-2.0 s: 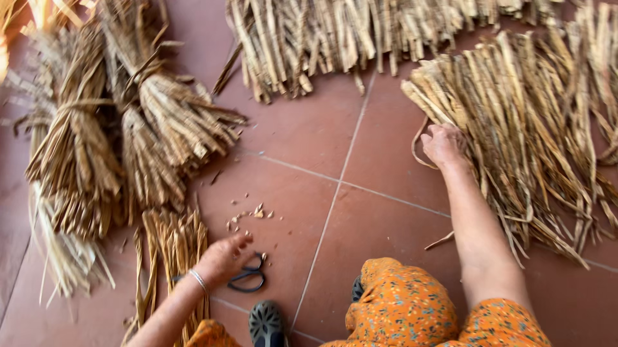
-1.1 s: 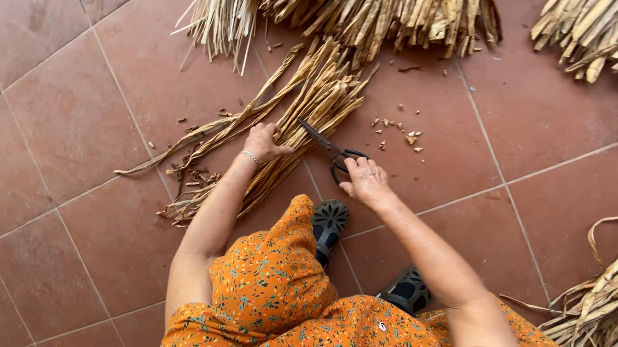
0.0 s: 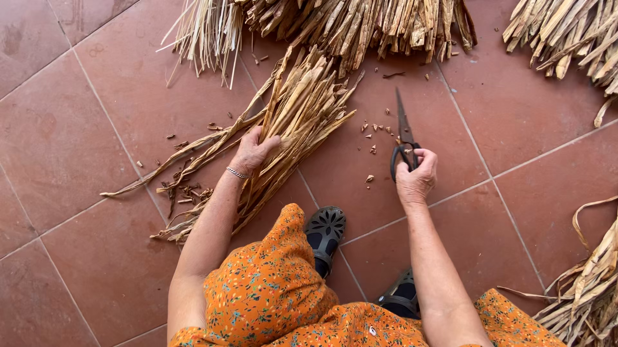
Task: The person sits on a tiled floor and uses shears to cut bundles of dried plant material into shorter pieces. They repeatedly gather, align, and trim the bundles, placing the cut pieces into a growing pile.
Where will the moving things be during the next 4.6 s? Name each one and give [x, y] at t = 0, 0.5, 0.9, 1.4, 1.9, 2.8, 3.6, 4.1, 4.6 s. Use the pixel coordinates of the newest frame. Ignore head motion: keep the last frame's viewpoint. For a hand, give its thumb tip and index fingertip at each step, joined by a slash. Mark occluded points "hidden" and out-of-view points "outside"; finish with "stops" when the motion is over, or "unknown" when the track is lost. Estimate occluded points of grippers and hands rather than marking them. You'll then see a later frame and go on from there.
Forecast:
bunch of dried tan stalks: [270, 147] [283, 153] [306, 158] [332, 170] [333, 176] [344, 179] [345, 181] [348, 179] [328, 168]
left hand: [276, 141]/[273, 135] [298, 160]/[289, 152] [312, 162]/[313, 158] [320, 176]/[328, 174] [321, 184]/[325, 171] [329, 177]/[333, 173] [320, 184]/[321, 183] [350, 186]/[347, 158] [328, 163]/[330, 162]
right hand: [405, 159]/[417, 152] [405, 168]/[411, 157] [348, 161]/[348, 154] [382, 142]/[377, 134] [378, 143]/[375, 134] [353, 153]/[358, 142] [359, 153]/[359, 144] [342, 158]/[340, 152] [399, 168]/[415, 155]

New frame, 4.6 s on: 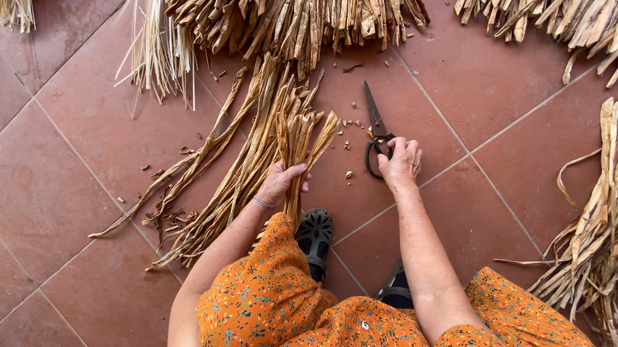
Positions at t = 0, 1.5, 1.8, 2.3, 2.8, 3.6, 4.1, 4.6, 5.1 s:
black metal shears: [380, 134] [337, 160] [336, 160] [338, 161] [333, 165] [332, 165] [352, 154] [333, 164] [335, 163]
bunch of dried tan stalks: [294, 172] [279, 167] [279, 167] [283, 165] [287, 168] [288, 168] [270, 159] [282, 164] [285, 164]
left hand: [303, 164]/[307, 162] [293, 158]/[288, 158] [294, 159]/[289, 158] [293, 154]/[291, 156] [298, 159]/[297, 159] [297, 160]/[297, 161] [284, 144]/[279, 140] [298, 156]/[295, 154] [302, 159]/[301, 159]
right hand: [378, 157]/[391, 141] [338, 167]/[334, 150] [336, 165]/[334, 154] [343, 166]/[333, 154] [333, 172]/[331, 154] [332, 168]/[330, 168] [355, 153]/[344, 157] [336, 165]/[334, 156] [337, 165]/[335, 158]

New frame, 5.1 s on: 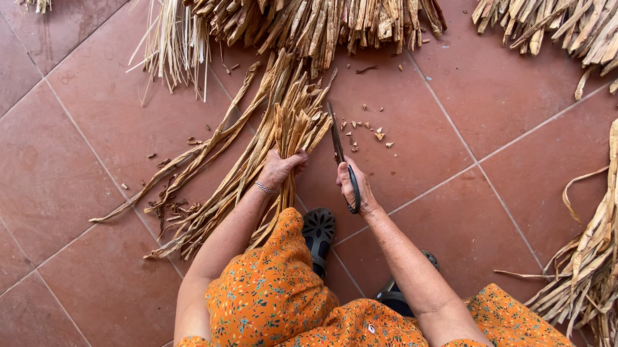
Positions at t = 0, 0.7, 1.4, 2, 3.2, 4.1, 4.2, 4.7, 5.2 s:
black metal shears: [341, 161] [357, 154] [345, 160] [344, 162] [335, 167] [336, 168] [337, 167] [340, 165] [355, 159]
left hand: [306, 155]/[304, 155] [295, 148]/[293, 145] [301, 150]/[301, 146] [305, 157]/[305, 156] [299, 154]/[295, 150] [302, 156]/[298, 152] [304, 158]/[300, 153] [305, 158]/[302, 155] [309, 142]/[303, 136]
right hand: [342, 163]/[339, 155] [356, 155]/[346, 159] [345, 162]/[344, 155] [342, 163]/[341, 162] [338, 169]/[333, 161] [335, 171]/[336, 161] [336, 171]/[336, 162] [340, 167]/[335, 170] [354, 160]/[346, 165]

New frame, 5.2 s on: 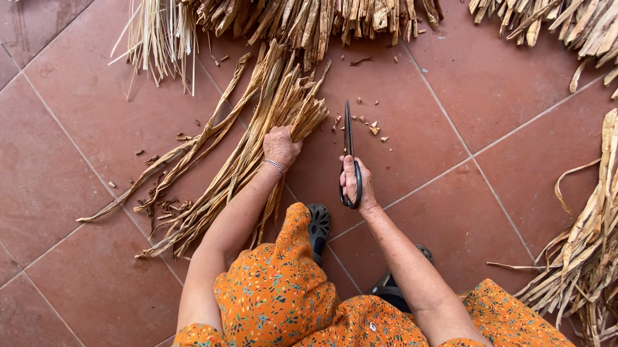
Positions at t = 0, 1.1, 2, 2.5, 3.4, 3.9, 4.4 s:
black metal shears: [349, 156] [340, 162] [336, 160] [338, 160] [342, 175] [353, 162] [354, 153]
bunch of dried tan stalks: [283, 149] [284, 156] [277, 153] [286, 158] [280, 166] [270, 159] [281, 134]
left hand: [301, 139]/[295, 133] [304, 152]/[298, 143] [295, 145]/[294, 142] [303, 154]/[302, 154] [295, 164]/[288, 151] [282, 155]/[281, 151] [294, 128]/[282, 123]
right hand: [348, 157]/[339, 162] [339, 162]/[334, 165] [336, 163]/[334, 154] [336, 163]/[337, 158] [336, 175]/[346, 188] [354, 158]/[346, 168] [352, 153]/[347, 160]

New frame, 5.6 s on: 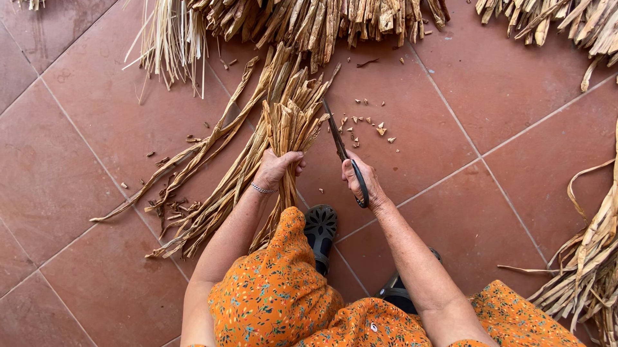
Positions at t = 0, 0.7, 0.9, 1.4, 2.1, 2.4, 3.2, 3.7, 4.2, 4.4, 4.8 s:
bunch of dried tan stalks: [286, 159] [280, 158] [258, 142] [268, 130] [279, 153] [286, 155] [273, 147] [276, 154] stops
left hand: [300, 154]/[300, 154] [299, 156]/[292, 150] [267, 129]/[265, 130] [278, 116]/[275, 113] [295, 150]/[293, 142] [303, 151]/[302, 145] [284, 139]/[281, 126] [292, 149]/[290, 137] [300, 153]/[290, 135] stops

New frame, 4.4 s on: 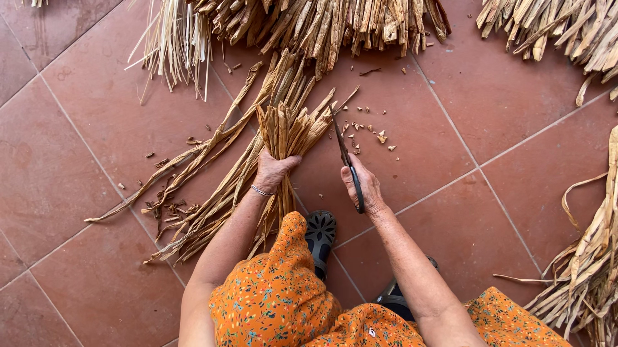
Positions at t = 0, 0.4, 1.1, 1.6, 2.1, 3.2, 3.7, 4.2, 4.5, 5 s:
black metal shears: [347, 161] [346, 160] [349, 161] [354, 158] [350, 158] [356, 158] [352, 173] [356, 162] [350, 162] [348, 164]
left hand: [299, 159]/[292, 141] [296, 158]/[290, 143] [295, 160]/[291, 144] [299, 144]/[295, 135] [288, 153]/[286, 137] [283, 154]/[283, 144] [297, 168]/[291, 150] [288, 165]/[285, 152] [292, 166]/[289, 162] [294, 168]/[291, 164]
right hand: [343, 168]/[348, 153] [341, 169]/[349, 153] [346, 162]/[346, 161] [351, 160]/[349, 163] [351, 163]/[350, 148] [351, 162]/[349, 166] [348, 173]/[349, 182] [355, 168]/[355, 155] [350, 170]/[350, 156] [345, 170]/[348, 162]

